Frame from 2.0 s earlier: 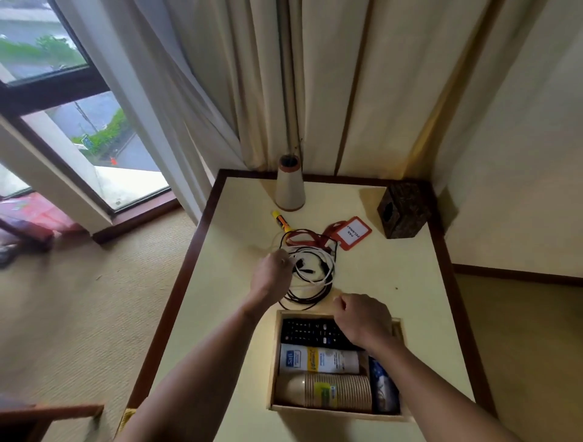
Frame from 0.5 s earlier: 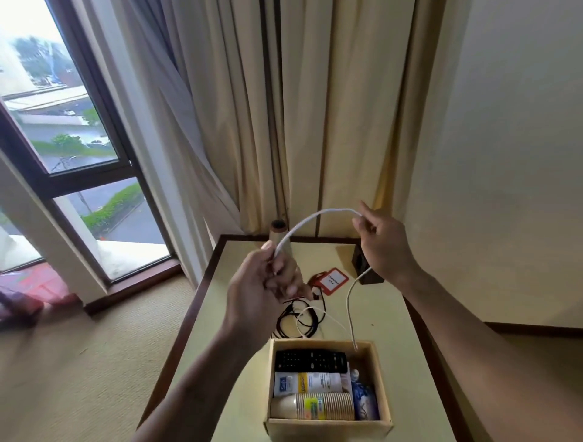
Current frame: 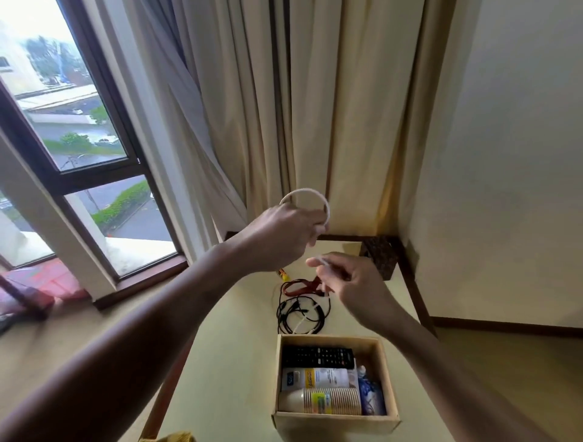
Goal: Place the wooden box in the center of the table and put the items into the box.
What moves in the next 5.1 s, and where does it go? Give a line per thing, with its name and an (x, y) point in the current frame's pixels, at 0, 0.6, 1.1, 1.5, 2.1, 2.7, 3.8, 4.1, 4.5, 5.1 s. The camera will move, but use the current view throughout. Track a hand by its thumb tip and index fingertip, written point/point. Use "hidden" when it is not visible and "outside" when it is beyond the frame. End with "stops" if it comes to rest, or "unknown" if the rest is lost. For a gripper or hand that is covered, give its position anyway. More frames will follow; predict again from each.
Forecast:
white charging cable: (308, 193) (322, 230) (302, 240) (310, 238) (311, 277) (303, 247) (335, 263) (335, 262) (325, 251) (330, 260)
left hand: (315, 233)/(321, 239) (312, 236)/(324, 234) (297, 234)/(301, 254) (306, 230)/(324, 238) (313, 261)/(322, 289) (294, 226)/(310, 239) (327, 241)/(337, 259) (320, 250)/(334, 253) (315, 234)/(320, 231) (323, 241)/(325, 244)
right hand: (320, 264)/(306, 260) (319, 257)/(312, 267) (333, 247)/(319, 235) (321, 243)/(310, 250) (343, 258)/(343, 245) (302, 292)/(297, 299) (338, 250)/(337, 233) (355, 244)/(347, 226) (348, 235)/(348, 225) (357, 225)/(338, 225)

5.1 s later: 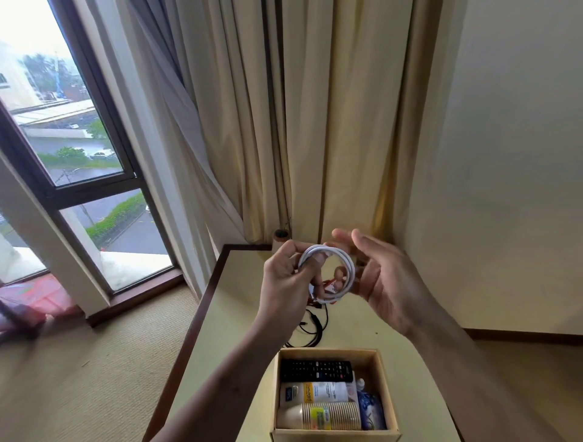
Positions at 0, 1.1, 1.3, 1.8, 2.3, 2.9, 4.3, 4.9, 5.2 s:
white charging cable: (326, 272) (321, 356) (300, 384) (296, 399) (298, 389) stops
black multi-head cable: (310, 328) (310, 328) (310, 328) (310, 328) (285, 249) (283, 245) (427, 281) (427, 276) (394, 249)
yellow glue stick: (278, 284) (278, 284) (278, 284) (278, 284) (278, 284) (276, 286) hidden (361, 367) (361, 367)
left hand: (319, 255)/(321, 258) (299, 335)/(305, 329) (279, 347)/(283, 348) (285, 344)/(292, 353) (271, 294)/(278, 283) (270, 292)/(271, 282) (361, 369)/(370, 365) (345, 302)/(350, 292) (374, 296)/(365, 286)
right hand: (351, 239)/(333, 238) (327, 340)/(330, 334) (306, 364)/(309, 361) (303, 366)/(309, 359) (312, 316)/(315, 316) (306, 316)/(314, 313) (369, 332)/(362, 331) (380, 304)/(368, 299) (380, 253)/(369, 241)

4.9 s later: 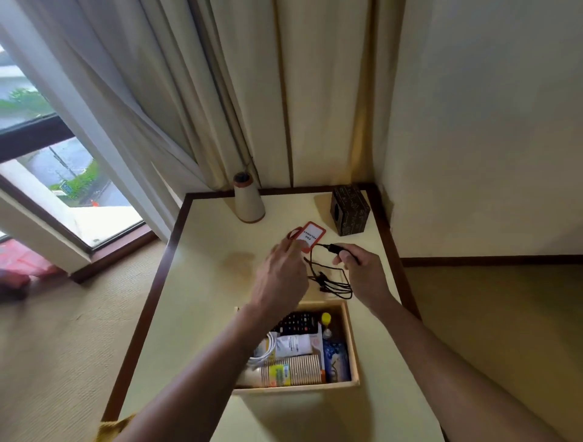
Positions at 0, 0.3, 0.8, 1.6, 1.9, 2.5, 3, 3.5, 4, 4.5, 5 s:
black multi-head cable: (330, 273) (311, 215) (265, 169) (166, 124) (196, 180) (174, 234) (173, 203) (180, 193) (166, 221) (189, 255) (219, 281)
left hand: (300, 256)/(308, 244) (329, 251)/(320, 237) (240, 184)/(245, 203) (182, 90)/(206, 134) (244, 198)/(232, 220) (157, 188)/(148, 230) (151, 139)/(187, 171) (208, 150)/(227, 172) (133, 170)/(116, 210) (193, 221)/(179, 257) (211, 261)/(182, 293)
right hand: (345, 253)/(332, 247) (338, 196)/(325, 182) (307, 186)/(312, 175) (240, 229)/(220, 244) (235, 220)/(228, 248) (249, 239)/(251, 252) (244, 236)/(230, 228) (248, 235)/(243, 233) (306, 207)/(304, 221) (279, 219)/(265, 220) (316, 208)/(304, 241)

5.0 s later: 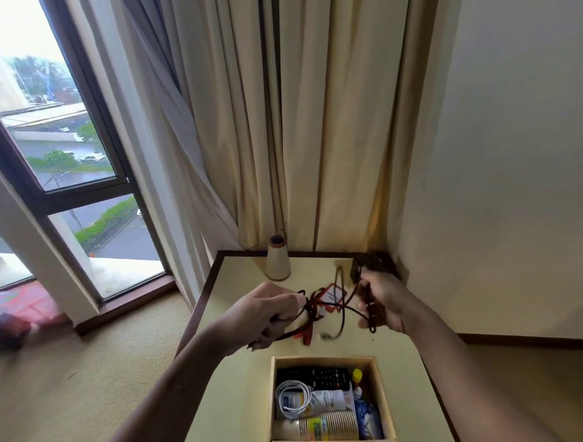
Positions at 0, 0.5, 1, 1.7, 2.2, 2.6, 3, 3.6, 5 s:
black multi-head cable: (308, 312) (288, 303) (294, 336) (314, 367) (300, 307) (309, 315) (297, 253) (313, 292) (324, 311)
left hand: (304, 295)/(283, 318) (280, 278)/(267, 301) (290, 315)/(262, 334) (306, 353)/(290, 370) (286, 282)/(277, 303) (298, 281)/(285, 304) (290, 230)/(307, 251) (309, 253)/(311, 299) (327, 276)/(346, 297)
right hand: (362, 267)/(355, 292) (338, 300)/(343, 294) (364, 308)/(359, 308) (366, 247)/(353, 232) (342, 280)/(333, 281) (340, 276)/(332, 274) (312, 293)/(299, 291) (319, 256)/(324, 266) (320, 249)/(331, 286)

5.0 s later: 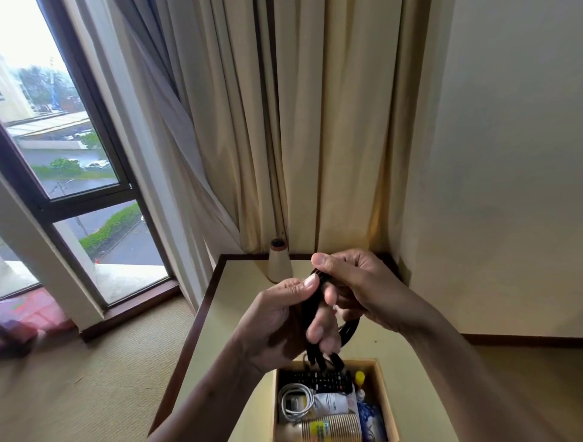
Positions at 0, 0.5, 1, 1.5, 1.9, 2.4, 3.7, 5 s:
black multi-head cable: (321, 314) (308, 288) (290, 244) (287, 258) (306, 303) (294, 283) (314, 298) (312, 297)
left hand: (324, 279)/(342, 300) (300, 252)/(295, 275) (301, 246)/(302, 281) (302, 262)/(303, 289) (309, 281)/(312, 319) (271, 246)/(271, 268) (309, 252)/(291, 289) (300, 263)/(293, 285)
right hand: (316, 253)/(327, 289) (335, 270)/(314, 279) (300, 313)/(287, 312) (307, 314)/(299, 314) (334, 260)/(330, 262) (332, 279)/(336, 271) (327, 261)/(331, 257) (332, 281)/(323, 287)

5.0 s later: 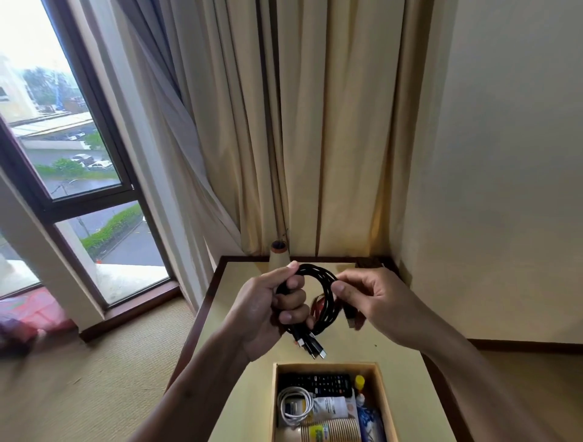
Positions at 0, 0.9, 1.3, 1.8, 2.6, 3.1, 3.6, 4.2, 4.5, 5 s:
black multi-head cable: (312, 300) (314, 308) (315, 304) (316, 311) (337, 338) (366, 386) (365, 417) stops
left hand: (300, 265)/(293, 288) (306, 265)/(299, 293) (309, 267)/(306, 295) (305, 266)/(301, 291) (339, 287)/(328, 314) (350, 358)/(363, 378) (290, 372)/(286, 363) (286, 394)/(286, 363) (285, 394)/(285, 363) (281, 400)/(284, 365)
right hand: (333, 284)/(323, 290) (332, 289)/(319, 282) (304, 333)/(307, 295) (326, 287)/(332, 280) (343, 319)/(336, 319) (363, 359)/(365, 372) (368, 398)/(367, 398) (378, 408)/(376, 401) (380, 418)/(377, 409) (381, 421)/(376, 419)

